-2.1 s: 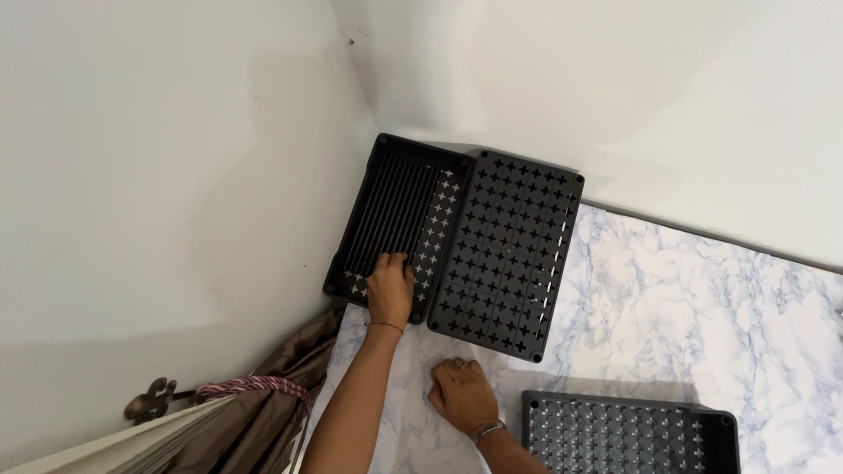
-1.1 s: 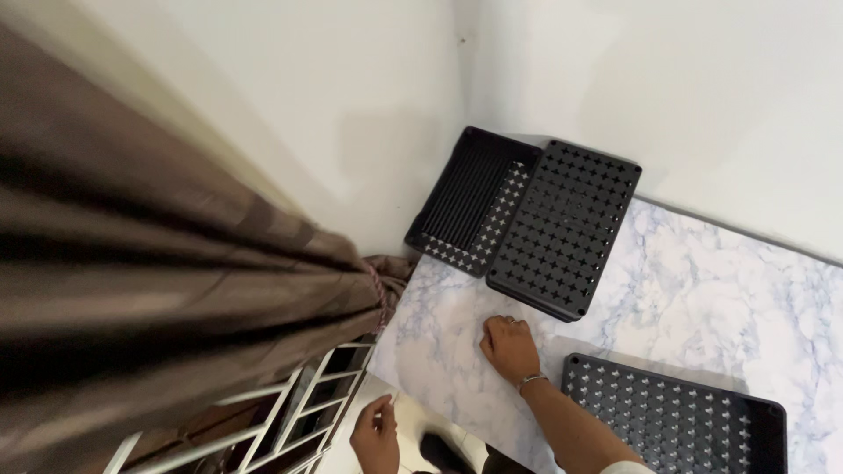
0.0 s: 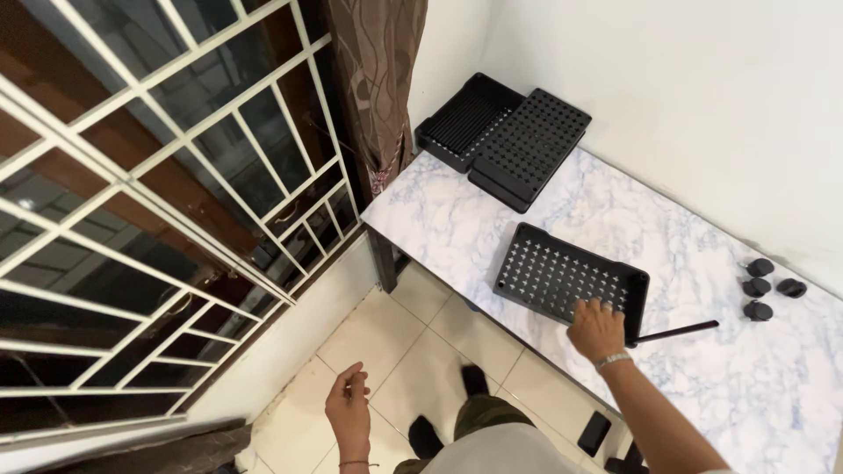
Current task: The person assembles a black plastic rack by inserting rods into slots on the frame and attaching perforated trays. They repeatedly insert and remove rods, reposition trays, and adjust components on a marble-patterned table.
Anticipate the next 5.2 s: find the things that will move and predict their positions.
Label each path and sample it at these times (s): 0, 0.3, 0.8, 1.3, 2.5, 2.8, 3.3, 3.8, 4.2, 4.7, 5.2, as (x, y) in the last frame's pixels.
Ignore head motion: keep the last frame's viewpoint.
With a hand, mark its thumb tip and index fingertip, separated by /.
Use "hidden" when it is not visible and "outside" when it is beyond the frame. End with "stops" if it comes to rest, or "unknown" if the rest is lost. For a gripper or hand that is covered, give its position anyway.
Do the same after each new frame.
black perforated plastic tray: (572, 282) (577, 281) (559, 289) (604, 318) (505, 253) (476, 255) (444, 244) (432, 262) (454, 259) (516, 260) (583, 277)
black rod: (677, 332) (686, 333) (661, 339) (768, 384) (607, 306) (575, 290) (537, 278) (526, 267) (551, 265) (625, 267) (688, 265)
left hand: (360, 375)/(363, 366) (370, 378)/(374, 366) (482, 362)/(480, 351) (634, 417)/(571, 353) (505, 285)/(508, 249) (474, 279)/(470, 243) (440, 271)/(432, 237) (425, 268)/(409, 236) (446, 271)/(429, 236) (503, 274)/(485, 241) (544, 282)/(526, 251)
right hand: (576, 326)/(581, 310) (621, 331)/(624, 327) (608, 351)/(607, 353) (625, 398)/(631, 395) (583, 311)/(590, 344) (559, 311)/(564, 321) (549, 286)/(541, 319) (538, 297)/(549, 288) (587, 270)/(574, 291) (635, 286)/(633, 290) (687, 287)/(677, 279)

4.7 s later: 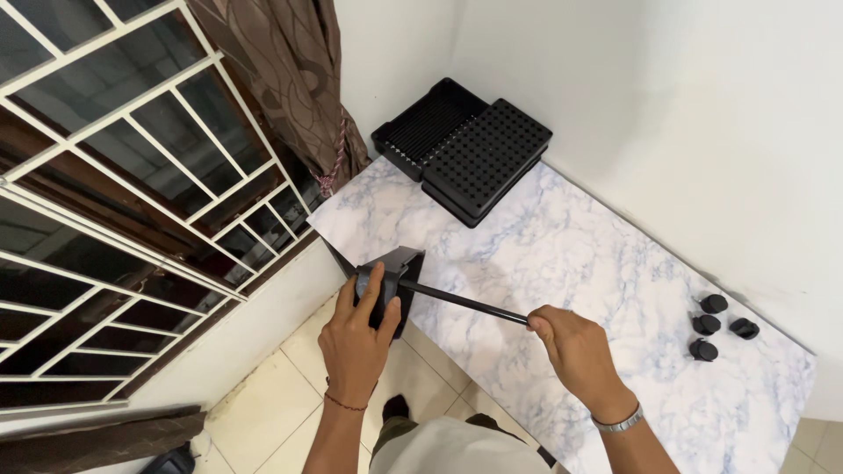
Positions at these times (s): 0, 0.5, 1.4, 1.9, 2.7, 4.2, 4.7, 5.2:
black perforated plastic tray: (393, 290) (438, 312) (468, 336) (477, 326) (477, 315) (508, 310) stops
black rod: (482, 308) (530, 310) (568, 332) (634, 344) (602, 387) (375, 305) (322, 254) (300, 231)
left hand: (395, 299)/(380, 265) (438, 310)/(421, 277) (465, 323)/(444, 292) (419, 319)/(403, 300) (411, 339)/(404, 327) (331, 364)/(333, 350) (289, 320)/(292, 312) (264, 230)/(252, 209)
right hand: (530, 319)/(532, 322) (588, 322)/(582, 313) (628, 349)/(615, 334) (684, 354)/(675, 346) (658, 369)/(645, 364) (398, 271)/(394, 271) (311, 268)/(312, 270) (326, 257)/(327, 256)

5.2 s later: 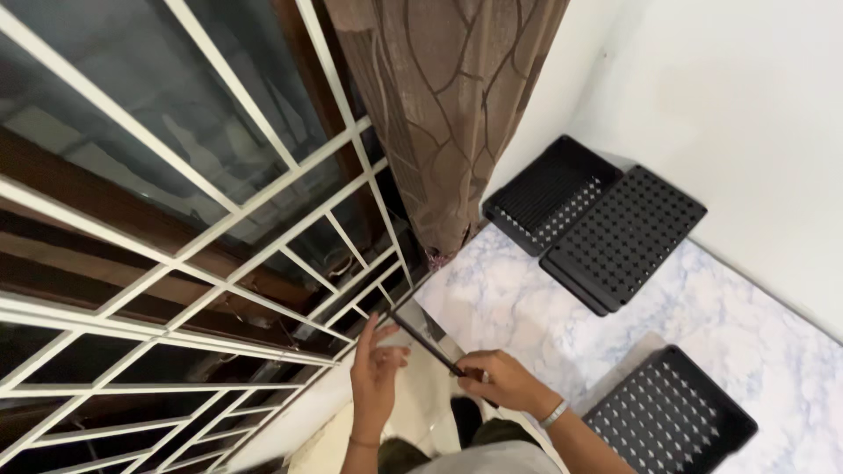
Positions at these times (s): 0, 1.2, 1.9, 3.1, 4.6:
black rod: (428, 345) (483, 322) (552, 197) (562, 195) (553, 190)
left hand: (393, 350)/(376, 318) (437, 368)/(442, 357) (522, 242)/(524, 231) (524, 235)/(523, 233) (520, 230)/(518, 228)
right hand: (463, 383)/(461, 378) (519, 333)/(515, 325) (654, 307)/(656, 305) (633, 312)/(637, 307) (637, 307)/(638, 306)

